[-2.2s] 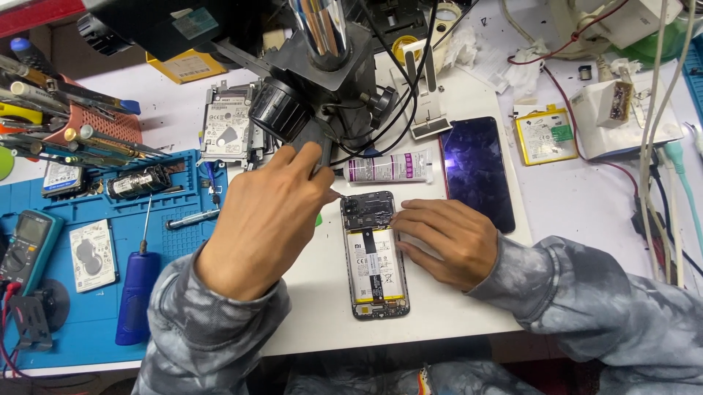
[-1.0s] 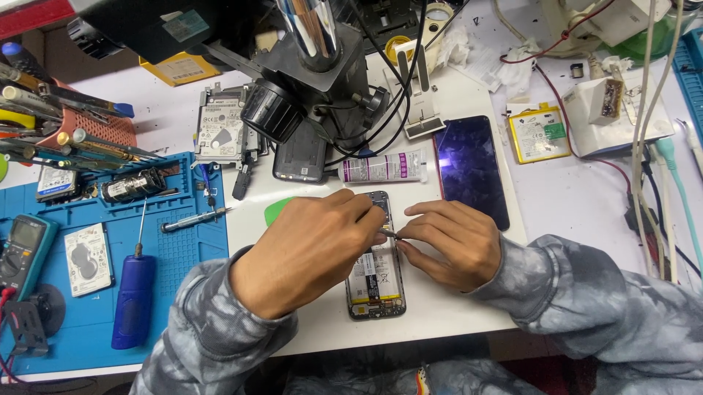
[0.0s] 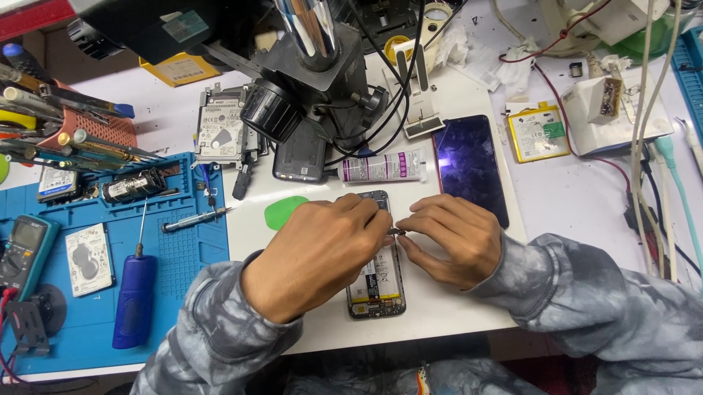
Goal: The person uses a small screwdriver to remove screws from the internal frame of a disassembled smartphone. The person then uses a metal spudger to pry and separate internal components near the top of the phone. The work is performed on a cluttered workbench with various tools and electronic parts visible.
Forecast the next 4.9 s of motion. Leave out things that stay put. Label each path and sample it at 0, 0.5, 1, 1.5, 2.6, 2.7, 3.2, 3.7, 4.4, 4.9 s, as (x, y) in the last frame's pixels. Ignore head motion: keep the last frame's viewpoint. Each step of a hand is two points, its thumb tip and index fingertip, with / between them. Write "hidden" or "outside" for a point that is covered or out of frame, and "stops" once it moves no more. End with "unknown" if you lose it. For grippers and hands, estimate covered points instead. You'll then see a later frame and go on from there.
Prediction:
small metal precision screwdriver: (392, 232) (392, 230) (390, 229) (391, 222) (392, 226) (392, 227) (395, 225) (378, 224) (373, 224) (378, 230)
left hand: (359, 229)/(364, 236) (363, 231)/(364, 238) (353, 230)/(362, 236) (352, 220)/(362, 229) (364, 223)/(362, 230) (358, 222)/(361, 231) (353, 220)/(366, 228) (335, 217)/(343, 224) (362, 226)/(335, 226) (359, 226)/(339, 230)

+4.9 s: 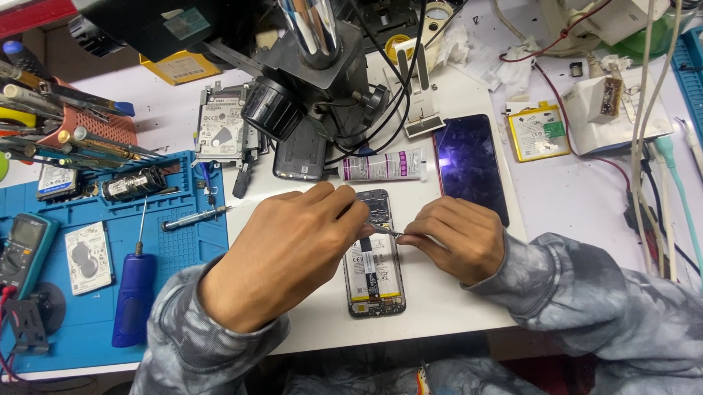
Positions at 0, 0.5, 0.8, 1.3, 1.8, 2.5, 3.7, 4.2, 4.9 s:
small metal precision screwdriver: (379, 228) (381, 228) (383, 229) (343, 196) (342, 191) hidden hidden hidden hidden
left hand: (360, 225)/(340, 229) (353, 220)/(344, 228) (349, 221)/(347, 233) (312, 185)/(315, 201) (315, 183)/(321, 196) (347, 188)/(337, 179) (365, 183)/(327, 188) (328, 187)/(344, 185) (358, 190)/(343, 189)
right hand: (394, 238)/(410, 232) (395, 237)/(411, 231) (395, 234)/(411, 230) (389, 235)/(399, 219) (390, 232)/(398, 223) (390, 233)/(390, 219) stops

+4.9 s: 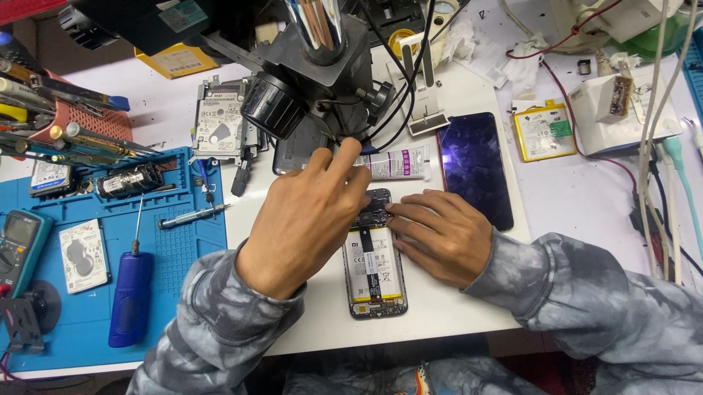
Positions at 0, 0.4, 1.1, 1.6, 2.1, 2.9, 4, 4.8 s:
left hand: (360, 190)/(345, 189) (322, 188)/(337, 193) (319, 195)/(343, 185) (315, 191)/(331, 197) (325, 188)/(335, 198) (350, 207)/(360, 217) (346, 214)/(359, 227) (335, 216)/(356, 229)
right hand: (392, 239)/(389, 221) (392, 238)/(389, 222) (392, 237)/(389, 221) (393, 238)/(390, 222) (392, 238)/(389, 222) (395, 234)/(400, 217) (414, 225)/(412, 229) (416, 225)/(412, 223)

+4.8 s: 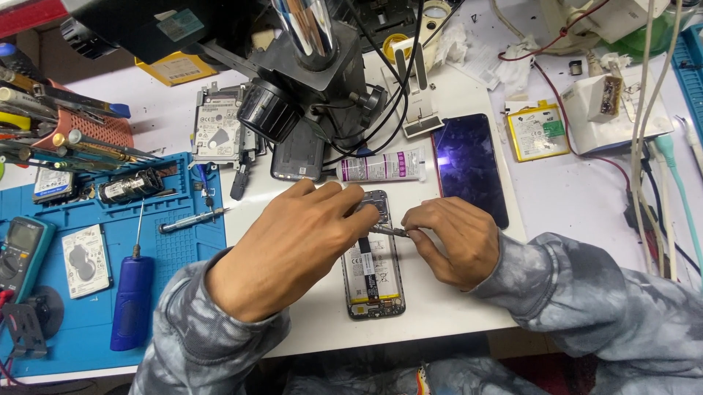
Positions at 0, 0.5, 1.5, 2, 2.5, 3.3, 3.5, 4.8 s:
left hand: (331, 218)/(352, 230) (338, 223)/(356, 234) (344, 217)/(359, 228) (347, 216)/(362, 223) (325, 215)/(343, 219) (329, 216)/(347, 221) (332, 215)/(348, 218) (341, 223)/(358, 229)
right hand: (412, 226)/(408, 224) (399, 234)/(401, 230) (408, 227)/(404, 227) (407, 228)/(406, 230) (409, 221)/(409, 220) (401, 224)/(404, 220) (401, 228)/(404, 219) (396, 229)/(409, 230)

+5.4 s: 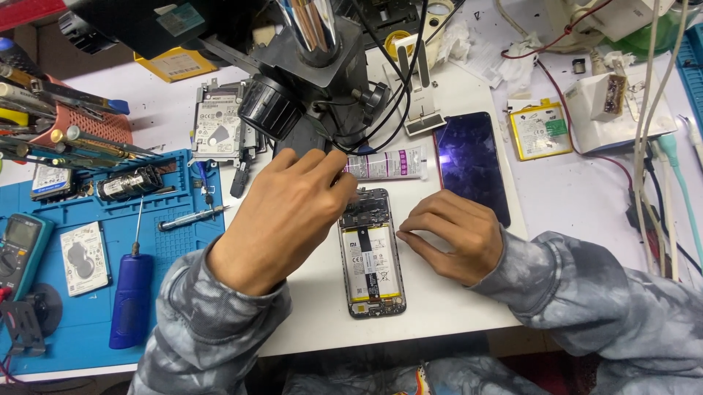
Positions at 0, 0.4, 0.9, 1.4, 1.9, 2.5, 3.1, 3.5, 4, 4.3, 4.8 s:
left hand: (331, 186)/(333, 197) (332, 186)/(339, 196) (371, 202)/(357, 176) (367, 197)/(352, 177) (332, 198)/(359, 190) (349, 186)/(357, 189) (340, 195)/(361, 191) (333, 187)/(345, 204) (374, 192)/(339, 189) (341, 192)/(352, 198) (343, 187)/(349, 201)

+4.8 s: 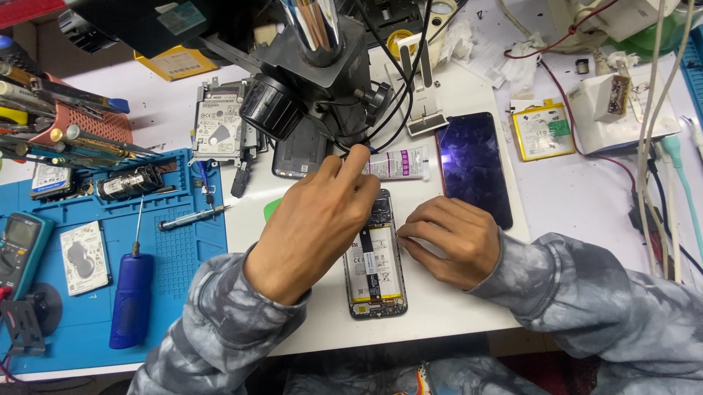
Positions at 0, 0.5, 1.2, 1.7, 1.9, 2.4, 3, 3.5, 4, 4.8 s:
small metal precision screwdriver: hidden hidden hidden (359, 207) (388, 221) (392, 221) (393, 223) (396, 226) (383, 222) (380, 225)
left hand: (344, 188)/(351, 201) (351, 193)/(354, 201) (339, 192)/(351, 198) (371, 207)/(347, 203) (385, 218)/(355, 214) (378, 216)/(368, 214) (352, 219)/(362, 224) (360, 213)/(369, 220) (336, 215)/(352, 219) (327, 221)/(344, 231)
right hand: (394, 232)/(402, 232) (396, 233)/(402, 233) (396, 233)/(402, 233) (397, 229)/(404, 214) (397, 231)/(406, 217) (405, 227)/(407, 223) (410, 226)/(409, 228) (409, 230)/(409, 230) (405, 222)/(407, 220) (400, 229)/(411, 225)

